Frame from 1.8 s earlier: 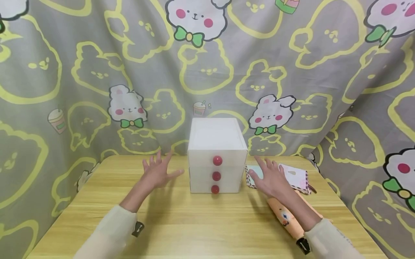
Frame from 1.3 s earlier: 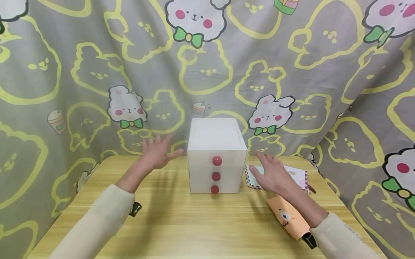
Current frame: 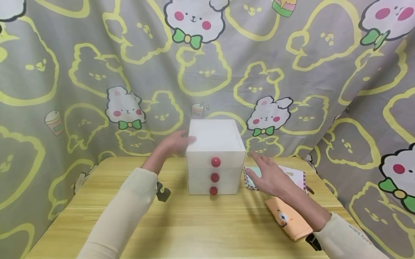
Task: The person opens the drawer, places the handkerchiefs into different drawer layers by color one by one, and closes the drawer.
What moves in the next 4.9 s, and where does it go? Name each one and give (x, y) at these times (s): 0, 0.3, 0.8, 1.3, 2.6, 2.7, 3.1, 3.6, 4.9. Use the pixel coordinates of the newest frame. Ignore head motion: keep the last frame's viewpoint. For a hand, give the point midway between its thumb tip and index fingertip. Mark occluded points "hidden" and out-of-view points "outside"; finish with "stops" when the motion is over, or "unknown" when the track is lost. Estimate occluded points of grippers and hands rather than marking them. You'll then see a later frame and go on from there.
white drawer with red knob: (216, 160) (216, 160) (216, 160) (216, 160) (216, 160) (214, 159) (214, 159) (214, 159) (216, 172)
right hand: (250, 161) (249, 162) (244, 172) (226, 171) (215, 161) (215, 161) (214, 161) (213, 162) (215, 189)

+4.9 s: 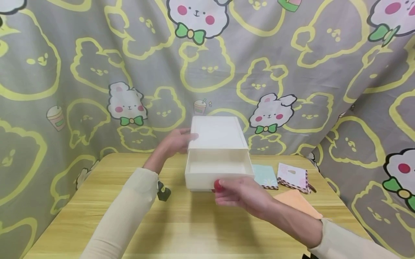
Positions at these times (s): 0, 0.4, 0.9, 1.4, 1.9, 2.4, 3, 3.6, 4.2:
right hand: (217, 187) (217, 192) (218, 194) (217, 196) (227, 192) (246, 153) (275, 146) (295, 164) (303, 182)

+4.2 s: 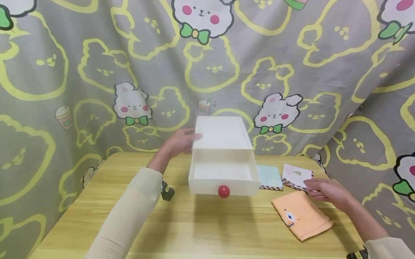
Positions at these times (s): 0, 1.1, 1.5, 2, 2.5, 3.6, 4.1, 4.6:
orange bear handkerchief: (302, 215) (302, 215) (301, 214) (299, 213) hidden (294, 210) (289, 210) (280, 204)
right hand: (309, 183) (306, 198) (307, 201) (307, 202) unknown

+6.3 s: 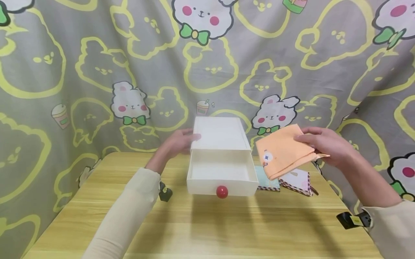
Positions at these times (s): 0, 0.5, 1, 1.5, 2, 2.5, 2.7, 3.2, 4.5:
orange bear handkerchief: (285, 151) (277, 140) (263, 143) (245, 148) (234, 161) (237, 168) (237, 171) (236, 171) (228, 167)
right hand: (296, 135) (288, 124) (272, 126) (252, 132) (241, 144) (244, 158) (246, 162) (244, 166) (237, 163)

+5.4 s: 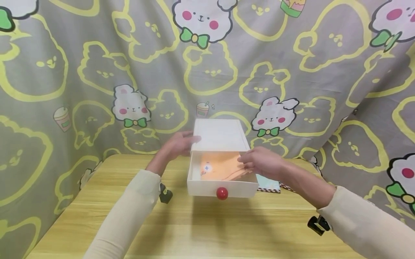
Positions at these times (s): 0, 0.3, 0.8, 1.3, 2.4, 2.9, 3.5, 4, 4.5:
white drawer with red knob: (222, 181) (222, 181) (222, 181) (222, 181) (222, 176) (221, 170) (220, 162) (219, 159) (219, 159)
right hand: (237, 165) (242, 159) (239, 158) (233, 188) (221, 191) (221, 180) (220, 167) (219, 163) (219, 162)

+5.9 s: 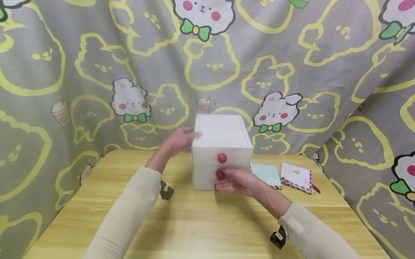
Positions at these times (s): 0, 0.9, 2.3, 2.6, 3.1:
white drawer with red knob: (217, 171) (218, 171) (222, 186) (223, 189) (223, 190)
right hand: (220, 173) (220, 172) (222, 204) (222, 211) (222, 212)

